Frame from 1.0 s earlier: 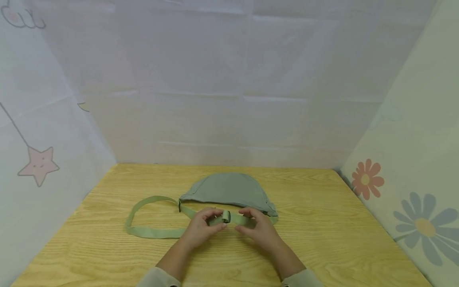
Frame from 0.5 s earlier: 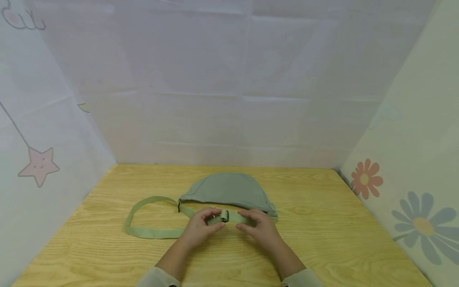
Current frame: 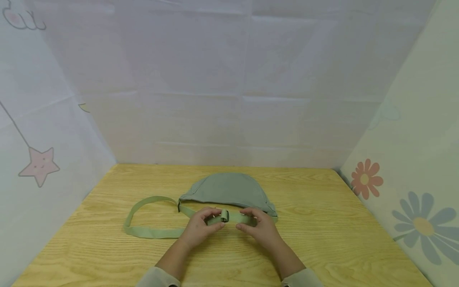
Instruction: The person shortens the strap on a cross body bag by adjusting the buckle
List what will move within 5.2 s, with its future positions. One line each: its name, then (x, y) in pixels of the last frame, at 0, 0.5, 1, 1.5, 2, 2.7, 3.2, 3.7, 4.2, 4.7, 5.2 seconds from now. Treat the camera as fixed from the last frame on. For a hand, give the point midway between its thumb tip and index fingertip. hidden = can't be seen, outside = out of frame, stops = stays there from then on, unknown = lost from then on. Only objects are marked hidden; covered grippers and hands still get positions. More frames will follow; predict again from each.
left hand: (228, 220) (229, 221) (229, 221) (232, 223) (236, 225) (237, 224) (236, 224) (238, 225) (243, 226) stops
right hand: (242, 221) (242, 221) (239, 221) (237, 223) (238, 223) (240, 223) (247, 226) (245, 226) (245, 225) (249, 226) (254, 229)

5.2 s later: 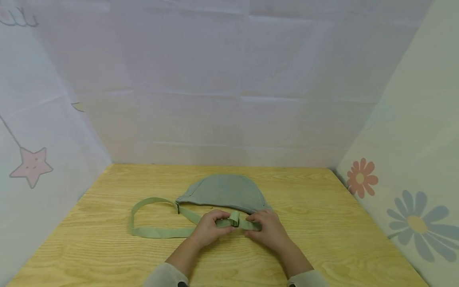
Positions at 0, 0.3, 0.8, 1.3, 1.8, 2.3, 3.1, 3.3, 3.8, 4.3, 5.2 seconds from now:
left hand: (239, 224) (238, 223) (239, 225) (240, 227) (240, 230) (237, 226) (225, 225) (224, 224) (223, 226) (217, 225) (198, 224)

